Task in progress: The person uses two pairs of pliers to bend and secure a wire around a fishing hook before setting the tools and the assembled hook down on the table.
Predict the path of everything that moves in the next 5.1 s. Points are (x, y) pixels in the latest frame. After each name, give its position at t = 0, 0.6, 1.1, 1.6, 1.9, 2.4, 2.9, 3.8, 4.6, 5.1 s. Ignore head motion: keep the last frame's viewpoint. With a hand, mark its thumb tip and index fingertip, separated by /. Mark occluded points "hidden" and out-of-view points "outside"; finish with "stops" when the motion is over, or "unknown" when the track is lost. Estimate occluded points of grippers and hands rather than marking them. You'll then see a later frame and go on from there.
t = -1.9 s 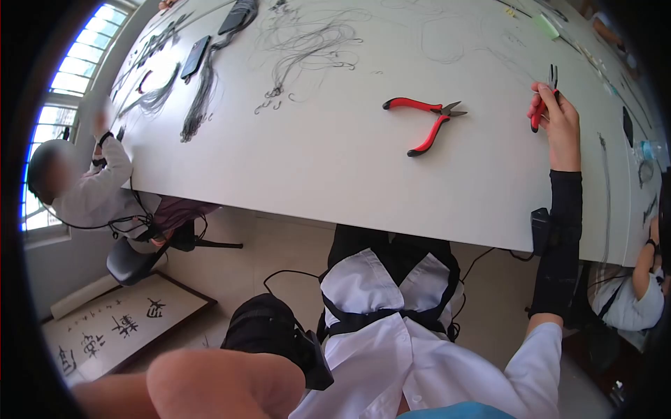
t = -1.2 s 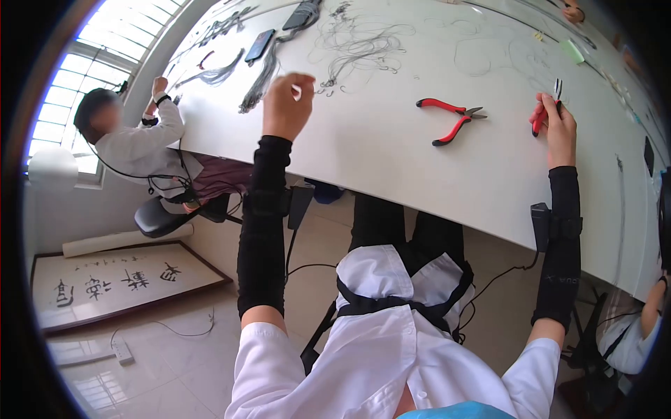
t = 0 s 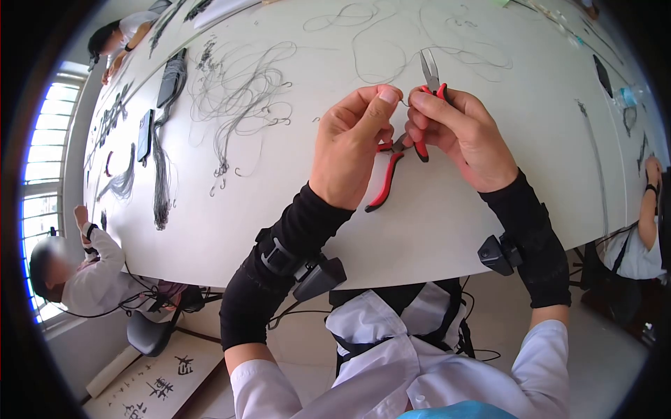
red-handled long-nose pliers: (434, 89) (424, 105) (421, 108) (426, 108) (425, 109) (425, 111) (422, 112) (504, 93) hidden hidden
fishing hook with wire leader: (405, 103) (404, 126) (399, 129) (403, 131) (402, 131) (404, 133) (403, 133) (365, 103) (393, 210) (381, 197)
left hand: (388, 94)/(400, 100) (387, 130)/(389, 118) (385, 134)/(385, 124) (394, 140)/(390, 131) (391, 136)/(389, 128) (388, 139)/(389, 128) (387, 139)/(387, 128) (354, 109)/(353, 103) (387, 205)/(401, 202) (329, 212)/(339, 205)
right hand: (422, 91)/(417, 115) (411, 109)/(415, 140) (407, 115)/(412, 142) (408, 116)/(413, 140) (408, 116)/(413, 141) (408, 119)/(413, 145) (409, 120)/(411, 147) (491, 97)/(481, 111) unknown

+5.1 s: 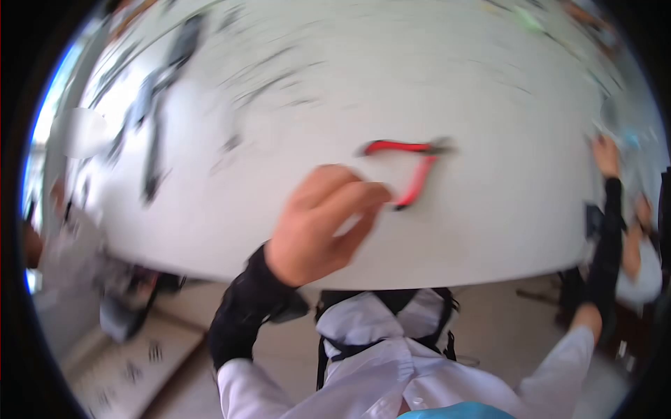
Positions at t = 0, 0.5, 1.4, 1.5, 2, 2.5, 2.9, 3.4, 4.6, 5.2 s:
red-handled long-nose pliers: hidden hidden (515, 118) (508, 120) (474, 126) (461, 111) (457, 113) (458, 112) (464, 111) (460, 115)
fishing hook with wire leader: (391, 196) (228, 144) hidden hidden hidden hidden hidden hidden hidden hidden
fishing hook with wire leader: (252, 147) (252, 147) (248, 147) (249, 148) (263, 140) (419, 123) (424, 134) (433, 135) (435, 122) (430, 126)
left hand: (364, 203)/(382, 196) (226, 159)/(230, 143) (241, 147)/(240, 145) (241, 149)/(241, 147) (257, 149)/(248, 142) (405, 127)/(412, 91) (410, 134)/(418, 94) (421, 134)/(422, 105) (421, 129)/(418, 118) (417, 132)/(417, 124)
right hand: (594, 136)/(595, 139) (596, 123)/(601, 125) (499, 118)/(506, 126) (491, 118)/(499, 128) (455, 131)/(463, 138) (441, 121)/(433, 123) (437, 126)/(432, 133) (444, 122)/(435, 136) (452, 119)/(443, 141) (442, 126)/(437, 139)

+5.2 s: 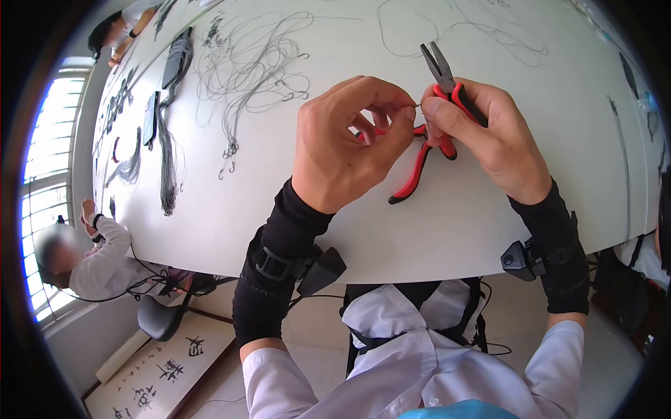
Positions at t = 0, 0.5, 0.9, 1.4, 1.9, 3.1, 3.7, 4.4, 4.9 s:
red-handled long-nose pliers: (449, 87) (450, 89) (450, 88) (455, 84) (451, 90) (453, 92) (465, 81) (455, 86) (457, 85)
left hand: (403, 114)/(402, 104) (405, 111)/(404, 112) (406, 112)/(402, 105) (378, 98)/(384, 77) (397, 112)/(404, 103) (403, 117)/(405, 106) (407, 111)/(401, 103) (413, 116)/(410, 105) (403, 107)/(405, 95)
right hand: (427, 103)/(429, 119) (428, 108)/(430, 113) (430, 107)/(434, 115) (433, 101)/(438, 116) (431, 102)/(435, 127) (431, 109)/(438, 115) (438, 97)/(439, 101) (434, 106)/(438, 116) (444, 88)/(437, 121)

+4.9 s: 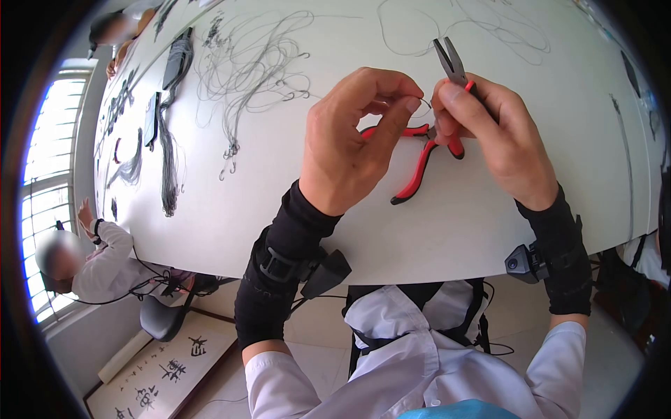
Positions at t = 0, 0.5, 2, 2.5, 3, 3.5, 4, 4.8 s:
red-handled long-nose pliers: (460, 83) (440, 99) (460, 87) (460, 76) (441, 103) (437, 110) (436, 113) (481, 59)
fishing hook with wire leader: (426, 103) (411, 90) (427, 105) (420, 100) (421, 95) (421, 96) (422, 100) (477, 45)
left hand: (406, 106)/(407, 93) (395, 92)/(394, 82) (407, 109)/(411, 96) (400, 103)/(404, 92) (399, 99)/(405, 86) (401, 104)/(406, 92) (402, 105)/(408, 95) (412, 168)/(406, 113)
right hand: (448, 86)/(440, 120) (450, 89)/(448, 132) (438, 110)/(439, 117) (485, 71)/(440, 96) (455, 89)/(429, 117) (451, 98)/(433, 122) (445, 103)/(440, 129) (489, 47)/(474, 92)

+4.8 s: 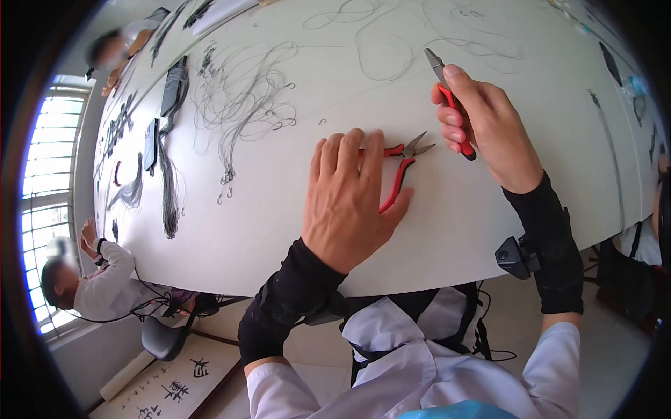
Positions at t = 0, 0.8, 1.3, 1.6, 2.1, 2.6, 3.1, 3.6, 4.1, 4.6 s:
red-handled long-nose pliers: (443, 79) (460, 69) (468, 65) (452, 71) (445, 75) (445, 78) (449, 86) (450, 81) (448, 82) (475, 68)
red-handled short-jaw pliers: (408, 152) (428, 83) (431, 89) (424, 83) (420, 81) (416, 80) (413, 79) (416, 86) (414, 88) (428, 100)
fishing hook with wire leader: (438, 66) (457, 49) (467, 45) (450, 48) (437, 52) (444, 57) (447, 59) (447, 56) (444, 58) (473, 44)
left hand: (390, 186)/(380, 136) (408, 109)/(424, 120) (407, 116)/(426, 117) (402, 92)/(433, 111) (407, 86)/(428, 116) (400, 85)/(423, 127) (388, 86)/(422, 122) (378, 93)/(434, 113) (382, 88)/(430, 122) (415, 109)/(431, 119)
right hand: (449, 66)/(440, 110) (474, 52)/(454, 100) (481, 50)/(454, 93) (465, 55)/(445, 104) (455, 64)/(443, 113) (452, 65)/(442, 114) (462, 61)/(448, 117) (463, 63)/(459, 112) (462, 63)/(462, 111) (484, 51)/(476, 97)

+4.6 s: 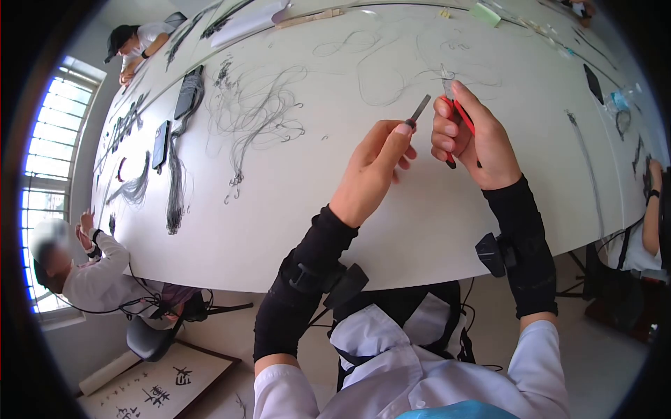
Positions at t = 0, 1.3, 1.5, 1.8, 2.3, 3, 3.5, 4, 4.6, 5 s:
red-handled long-nose pliers: (450, 95) (425, 111) (425, 111) (425, 113) (441, 100) (432, 108) stops
red-handled short-jaw pliers: (412, 122) (404, 166) stops
fishing hook with wire leader: (449, 76) (405, 120) (406, 120) (407, 122) (415, 113) (410, 121) stops
left hand: (401, 128)/(415, 137) (394, 130)/(392, 124) (395, 130)/(393, 125) (399, 133)/(397, 127) (400, 133)/(398, 115) (399, 133)/(396, 127) stops
right hand: (457, 82)/(450, 118) (416, 117)/(419, 138) (416, 118)/(419, 138) (415, 119)/(417, 138) (425, 109)/(420, 120) (416, 121)/(414, 130) (416, 121)/(417, 133) (418, 122)/(419, 128) (419, 122)/(419, 139) (422, 122)/(421, 143)

